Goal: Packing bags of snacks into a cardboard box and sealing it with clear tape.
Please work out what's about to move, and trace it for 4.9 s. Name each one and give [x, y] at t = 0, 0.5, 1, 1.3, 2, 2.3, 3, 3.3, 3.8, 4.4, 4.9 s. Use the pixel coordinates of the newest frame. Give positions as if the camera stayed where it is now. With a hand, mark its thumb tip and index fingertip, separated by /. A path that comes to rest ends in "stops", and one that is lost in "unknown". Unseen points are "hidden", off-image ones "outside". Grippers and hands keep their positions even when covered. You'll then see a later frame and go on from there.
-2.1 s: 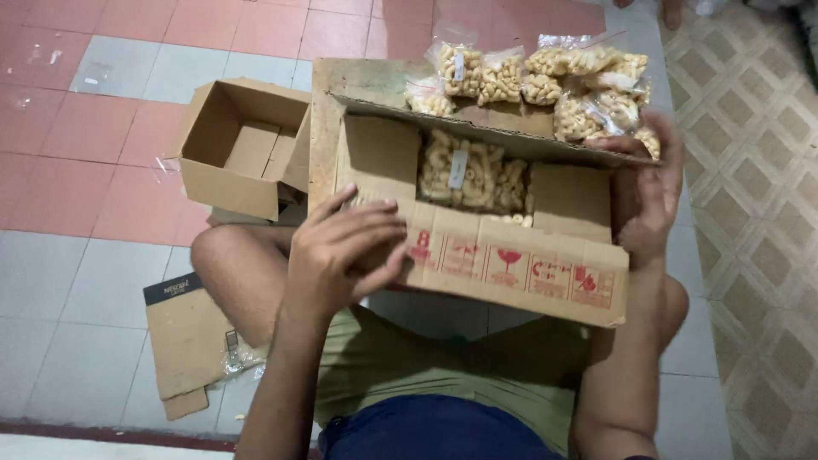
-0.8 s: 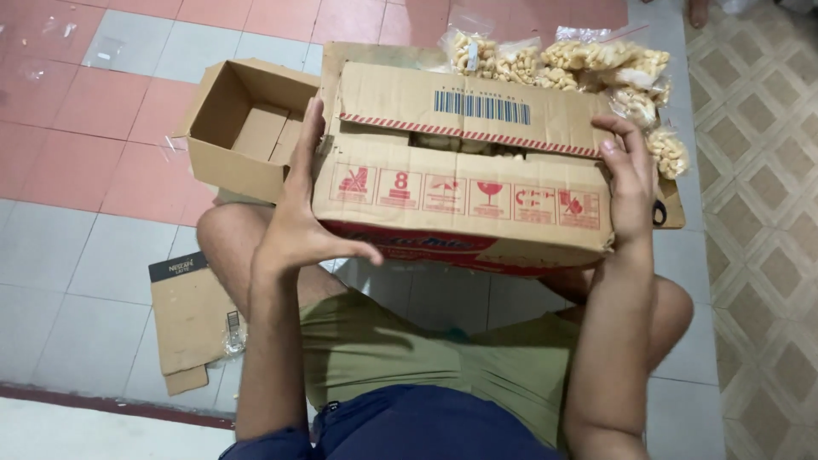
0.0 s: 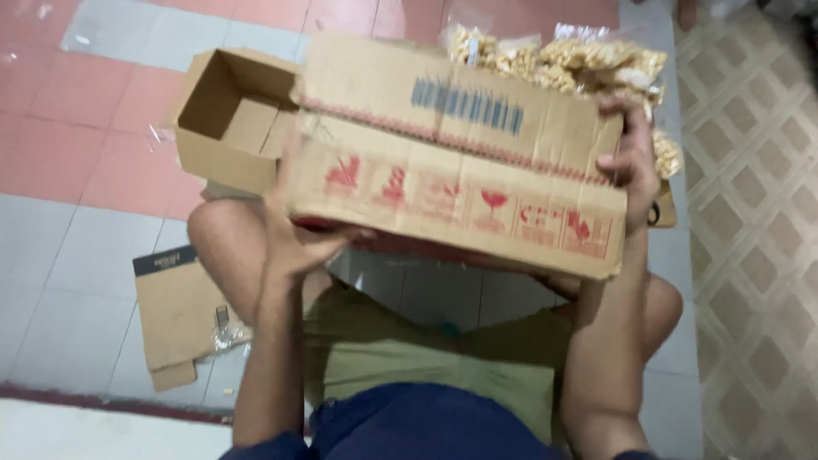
red-printed Indomie cardboard box: [460, 153] [436, 127] stops
roll of clear tape: hidden hidden hidden hidden [641, 126] [489, 82] [449, 83] [479, 85] [463, 103] [450, 97] [431, 109]
left hand: [372, 227]/[325, 153] [358, 162]/[252, 103] [447, 186]/[465, 133] [451, 188]/[463, 134] [454, 182]/[461, 150] [446, 173]/[426, 31] [434, 130]/[447, 43] [440, 123]/[439, 60] [439, 160]/[438, 66] [430, 126]/[439, 43] [396, 96]/[432, 73]
right hand: [608, 164]/[607, 104] [564, 106]/[557, 60] [570, 110]/[565, 62] [615, 124]/[615, 86] [681, 145]/[688, 117] [531, 89]/[511, 32] [459, 131]/[488, 48] [507, 109]/[507, 42] [445, 154]/[468, 67] [436, 170]/[479, 70] [458, 141]/[491, 69]

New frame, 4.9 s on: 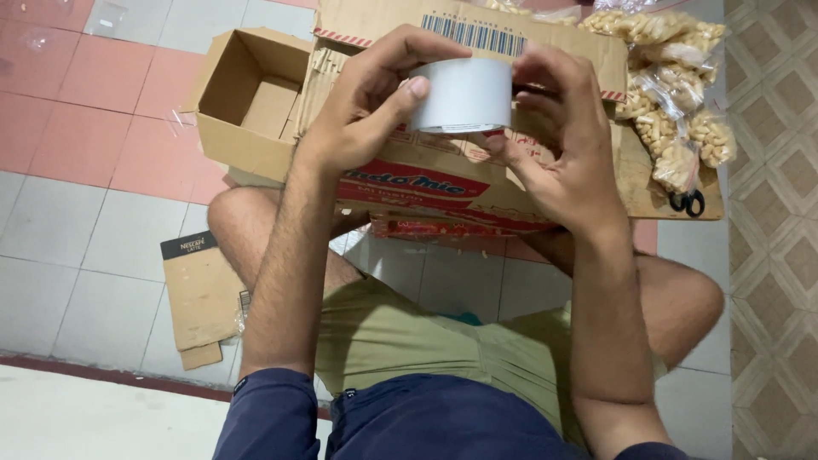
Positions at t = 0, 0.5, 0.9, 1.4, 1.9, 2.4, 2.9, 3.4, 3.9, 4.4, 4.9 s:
roll of clear tape: [460, 97] [462, 112] [469, 114] [473, 105] [469, 102] [461, 100] [483, 118] [478, 118] [476, 117] [473, 115] [473, 109]
left hand: [423, 84]/[462, 56] [436, 89]/[478, 35] [459, 119]/[489, 45] [447, 69]/[476, 28] [475, 176]/[459, 34] [432, 94]/[469, 50] [459, 91]/[479, 58] [449, 88]/[474, 64] [446, 88]/[475, 63] [443, 86]/[472, 60] [437, 87]/[469, 55]
right hand: [488, 132]/[529, 51] [473, 156]/[507, 69] [466, 169]/[516, 89] [459, 179]/[523, 90] [489, 159]/[509, 111] [471, 161]/[501, 71] [480, 179]/[534, 100] [467, 181]/[526, 99] [468, 180]/[542, 108] [471, 168]/[528, 103] [475, 164]/[526, 95]

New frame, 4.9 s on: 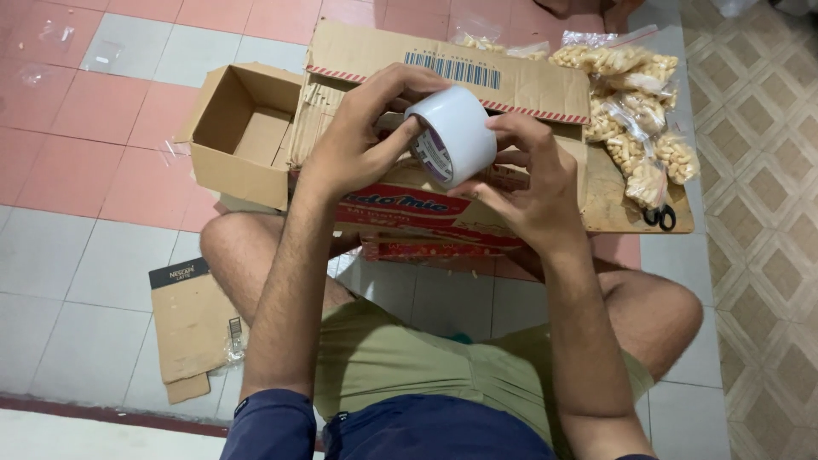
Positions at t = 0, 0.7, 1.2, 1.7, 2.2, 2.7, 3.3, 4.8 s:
left hand: [417, 118]/[444, 90] [419, 121]/[436, 87] [430, 125]/[436, 96] [428, 127]/[434, 95] [427, 123]/[434, 93] [420, 124]/[435, 94] [431, 119]/[433, 92] [436, 124]/[434, 97]
right hand: [456, 186]/[497, 123] [470, 181]/[496, 128] [476, 172]/[496, 140] [475, 172]/[494, 131] [470, 169]/[494, 126] [468, 175]/[496, 126] [470, 161]/[486, 125] [477, 152]/[521, 131]

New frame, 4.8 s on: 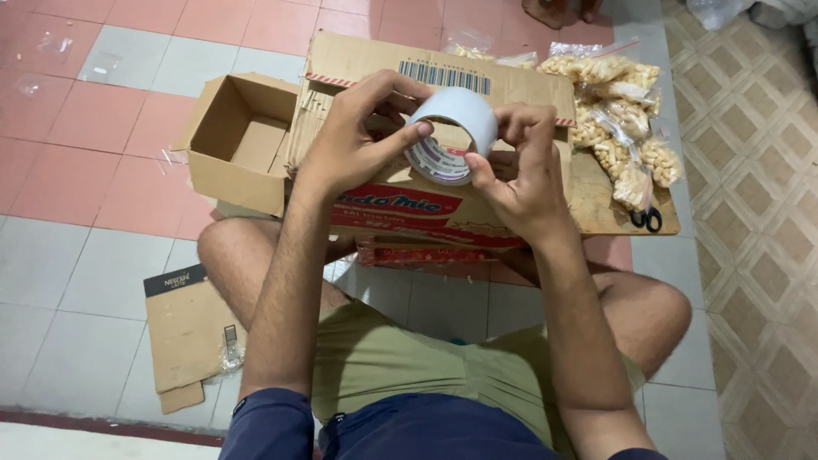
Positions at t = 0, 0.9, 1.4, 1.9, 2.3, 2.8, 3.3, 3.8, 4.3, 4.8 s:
right hand: [470, 153]/[511, 133] [465, 159]/[493, 128] [471, 150]/[483, 130] [478, 152]/[515, 142] [486, 160]/[484, 120] [443, 198]/[471, 134] [460, 158]/[479, 137] [459, 176]/[492, 137] [467, 174]/[468, 134] [444, 187]/[486, 142]

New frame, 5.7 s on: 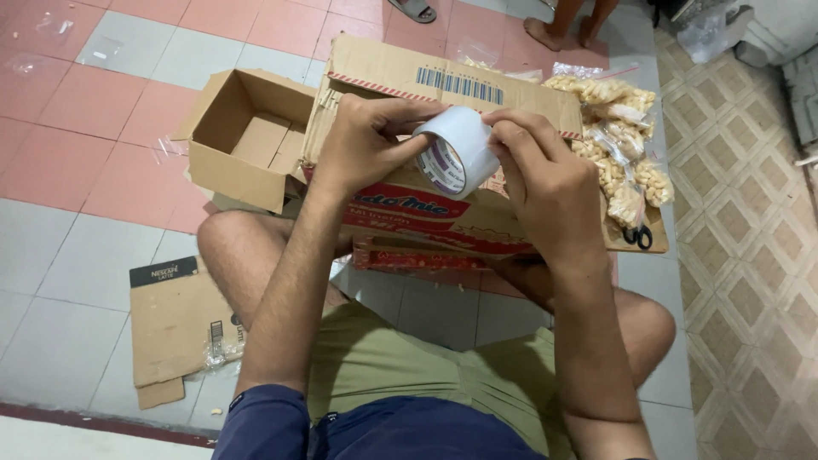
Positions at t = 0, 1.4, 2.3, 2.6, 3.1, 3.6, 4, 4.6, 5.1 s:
roll of clear tape: [458, 151] [451, 136] [444, 128] [443, 128] [434, 106] [455, 130] [489, 169] [496, 134] [445, 86]
left hand: [430, 133]/[445, 107] [425, 118]/[440, 92] [420, 110]/[428, 93] [415, 110]/[423, 94] [407, 98]/[407, 91] [425, 98]/[390, 24] [513, 161]/[506, 98] [477, 90]/[487, 79] [347, 38]/[366, 49]
right hand: [496, 139]/[495, 132] [490, 117]/[485, 116] [480, 166]/[489, 174] [479, 170]/[487, 171] [495, 189]/[493, 199] [549, 112]/[538, 116] [532, 64]/[533, 74] [473, 152]/[525, 66] [467, 108]/[453, 35]

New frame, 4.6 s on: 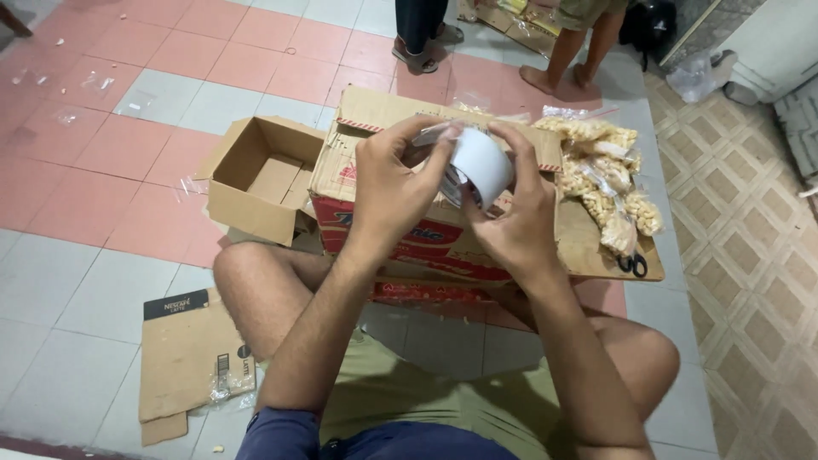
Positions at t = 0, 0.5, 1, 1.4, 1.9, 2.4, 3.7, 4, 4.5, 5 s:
roll of clear tape: [476, 169] [433, 130] [382, 114] [373, 111] [377, 104] [393, 117] [419, 134] [429, 129] [453, 112] [516, 109]
left hand: [456, 133]/[464, 124] [347, 94]/[364, 101] [301, 74]/[321, 97] [335, 130]/[329, 114] [347, 150]/[311, 95] [342, 147]/[341, 129] [407, 195]/[357, 138] [377, 161]/[372, 144] [265, 103]/[274, 102] [239, 130]/[238, 112]
right hand: [459, 185]/[497, 113] [454, 147]/[438, 89] [393, 110]/[366, 74] [381, 102]/[356, 72] [364, 84]/[342, 48] [394, 100]/[361, 68] [418, 111]/[391, 70] [414, 101]/[412, 80] [478, 120]/[463, 67] [550, 107]/[532, 72]

